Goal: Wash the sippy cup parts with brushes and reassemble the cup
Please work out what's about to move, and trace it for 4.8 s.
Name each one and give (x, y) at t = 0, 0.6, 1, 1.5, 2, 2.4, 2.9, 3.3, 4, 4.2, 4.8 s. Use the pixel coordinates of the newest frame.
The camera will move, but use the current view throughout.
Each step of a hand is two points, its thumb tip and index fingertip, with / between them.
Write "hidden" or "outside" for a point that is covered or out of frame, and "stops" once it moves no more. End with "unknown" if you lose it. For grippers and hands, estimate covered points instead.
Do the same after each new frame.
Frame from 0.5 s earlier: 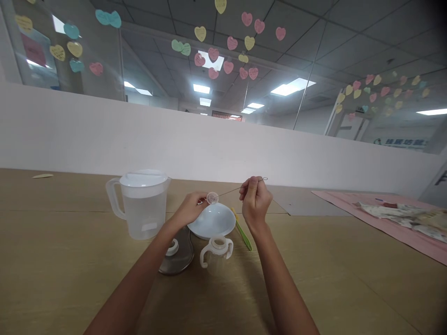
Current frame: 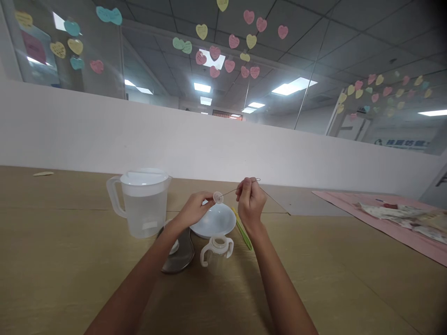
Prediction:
thin wire straw brush: (233, 190) (220, 197) (216, 196) (231, 190) (263, 190) (226, 212) (210, 222) stops
clear straw with round disc: (213, 199) (215, 199) (213, 198) (220, 197) (215, 201) (212, 200) (215, 205) (215, 205) (226, 221) (225, 217) (222, 205)
left hand: (216, 201)/(222, 200) (219, 201)/(222, 206) (218, 199)/(222, 202) (221, 201)/(227, 199) (217, 199)/(222, 199) (211, 199)/(217, 200) (214, 209)/(215, 206) (214, 206)/(211, 208) (222, 256)/(227, 241) (220, 257)/(227, 241) (210, 255)/(223, 238)
right hand: (247, 181)/(239, 192) (226, 188)/(219, 197) (219, 192)/(213, 188) (248, 177)/(238, 188) (290, 179)/(278, 186) (240, 203)/(238, 205) (220, 211)/(219, 210) (217, 202)/(214, 201) (227, 220)/(223, 220) (221, 225)/(220, 225) (225, 195)/(222, 198)

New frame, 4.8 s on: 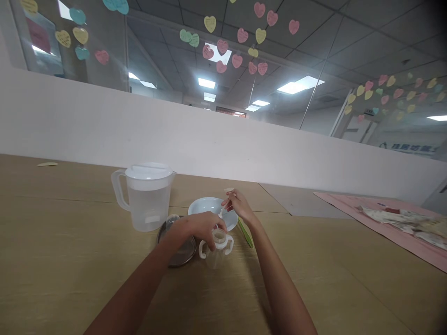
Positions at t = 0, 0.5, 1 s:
clear straw with round disc: (226, 202) (222, 214) (222, 213)
left hand: (213, 250)/(226, 234) (189, 226)/(189, 226) (175, 233)/(179, 231)
right hand: (229, 193)/(226, 195) (220, 202)/(217, 206) (221, 206)/(218, 207)

